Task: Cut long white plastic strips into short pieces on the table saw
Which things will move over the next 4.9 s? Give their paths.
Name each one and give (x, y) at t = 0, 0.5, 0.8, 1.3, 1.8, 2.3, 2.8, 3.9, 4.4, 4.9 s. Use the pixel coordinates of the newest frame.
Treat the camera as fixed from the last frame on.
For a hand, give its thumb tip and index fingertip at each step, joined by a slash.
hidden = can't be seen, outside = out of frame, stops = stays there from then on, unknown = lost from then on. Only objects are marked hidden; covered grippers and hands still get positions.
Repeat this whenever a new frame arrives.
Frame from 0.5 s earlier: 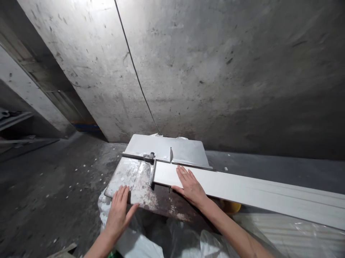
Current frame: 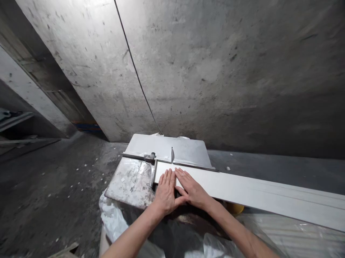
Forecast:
long white plastic strips: (248, 191) (258, 192) (258, 173) (266, 173) (279, 201) (263, 197) (257, 194) (264, 176) (265, 194) (256, 192)
sliding table saw top: (162, 176) (166, 175) (168, 162) (169, 161) (167, 178) (165, 177) (165, 177) (168, 163) (166, 178) (166, 178)
short cut white plastic pieces: hidden hidden hidden (167, 158) (166, 186) hidden hidden hidden hidden hidden
short cut white plastic pieces: hidden hidden hidden hidden hidden hidden hidden (168, 160) (172, 236) hidden
left hand: (188, 199)/(176, 173) (166, 185)/(164, 165) (168, 171)/(166, 156) (168, 168)/(167, 153) (163, 204)/(168, 176) unknown
right hand: (179, 187)/(176, 170) (186, 188)/(190, 168) (186, 172)/(187, 155) (186, 170)/(187, 154) (195, 193)/(197, 172) (165, 186)/(168, 169) (164, 183)/(167, 168) (182, 172)/(183, 156) (182, 189)/(182, 172) (164, 179)/(166, 166)

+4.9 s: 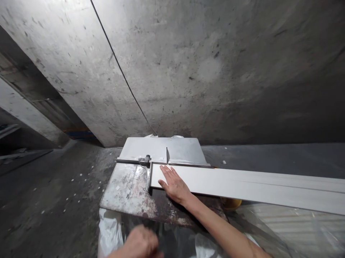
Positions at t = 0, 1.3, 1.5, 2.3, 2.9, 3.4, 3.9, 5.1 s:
long white plastic strips: (248, 186) (258, 157) (258, 169) (249, 186) (248, 174) (257, 163) (275, 196) hidden
sliding table saw top: (162, 179) (163, 155) (164, 166) (161, 179) (164, 170) (164, 160) (127, 200) (127, 200)
short cut white plastic pieces: hidden (163, 153) (163, 163) hidden hidden hidden hidden hidden
short cut white plastic pieces: hidden hidden hidden hidden hidden (163, 157) (164, 203) hidden
left hand: (160, 232)/(159, 223) (162, 163)/(160, 147) (163, 174)/(161, 156) (156, 214)/(151, 186) (163, 179)/(161, 156) (163, 169)/(160, 150) (160, 224)/(164, 184) outside
right hand: (159, 182)/(161, 168) (186, 163)/(185, 150) (188, 174)/(187, 157) (168, 188)/(169, 169) (179, 179)/(179, 161) (177, 168)/(177, 152) (207, 195)/(205, 173) unknown

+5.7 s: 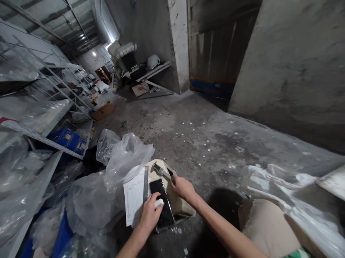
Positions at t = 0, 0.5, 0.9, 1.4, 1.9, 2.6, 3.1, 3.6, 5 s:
small white plastic block: (159, 204) (165, 202) (207, 241) (222, 246) outside (229, 246) outside outside outside
digital caliper: (164, 174) (197, 210) outside outside outside outside outside outside outside
left hand: (160, 203)/(160, 195) (180, 202)/(173, 211) (230, 245)/(218, 256) outside (252, 247)/(236, 243) (224, 225)/(233, 232) outside/(238, 228) outside/(235, 228) outside/(238, 242)
right hand: (173, 183)/(173, 182) (212, 232)/(227, 237) outside outside outside outside outside outside outside

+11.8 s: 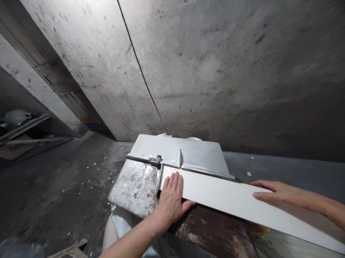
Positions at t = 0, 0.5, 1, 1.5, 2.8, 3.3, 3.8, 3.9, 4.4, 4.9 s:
long white plastic strips: (243, 201) (251, 203) (275, 199) (292, 182) (287, 225) (278, 214) (279, 181) (284, 175) (295, 217) (275, 212)
sliding table saw top: (174, 183) (174, 183) (177, 178) (177, 163) (174, 192) (174, 184) (176, 164) (177, 159) (176, 186) (173, 186)
short cut white plastic pieces: hidden hidden hidden hidden hidden hidden hidden (175, 156) (173, 183) hidden
left hand: (195, 203)/(182, 177) (195, 203)/(182, 177) (174, 188)/(173, 168) (175, 171)/(174, 154) outside (169, 199)/(168, 161) (173, 172)/(172, 147) (174, 166)/(172, 144) (166, 201)/(170, 170) unknown
right hand: (258, 183)/(256, 181) (217, 193)/(216, 175) (200, 193)/(200, 170) (198, 174)/(197, 156) (206, 206)/(205, 181) (174, 196)/(174, 175) (189, 174)/(189, 156) (188, 169)/(189, 152) (192, 200)/(194, 176) (165, 194)/(166, 171)

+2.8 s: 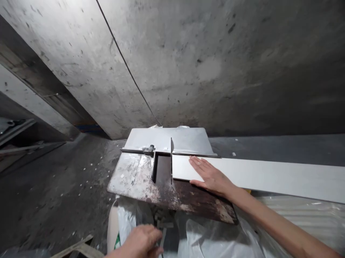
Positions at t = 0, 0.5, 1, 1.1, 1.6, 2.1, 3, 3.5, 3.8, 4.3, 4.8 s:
long white plastic strips: (256, 176) (250, 168) (252, 144) (256, 139) (262, 169) (248, 169) (242, 138) (266, 170) (240, 168) (236, 165) (228, 140)
sliding table saw top: (168, 168) (167, 162) (169, 146) (169, 141) (169, 164) (167, 164) (168, 141) (168, 164) (168, 164) (167, 162) (169, 142)
short cut white plastic pieces: hidden hidden hidden (167, 139) (167, 161) hidden hidden hidden hidden hidden hidden
short cut white plastic pieces: hidden hidden hidden hidden hidden hidden (167, 139) (167, 166) (182, 219) hidden hidden
left hand: outside/(163, 256) (164, 175)/(160, 143) (166, 153)/(164, 131) (167, 148)/(164, 129) (162, 177)/(163, 151) unknown
right hand: (195, 175)/(194, 155) (168, 172)/(167, 155) (180, 153)/(180, 137) (180, 148)/(179, 134) (184, 173)/(184, 152) (160, 172)/(160, 153) (181, 147)/(181, 134) (188, 174)/(187, 153) (169, 172)/(170, 152) (176, 170)/(177, 150) (181, 148)/(182, 134)

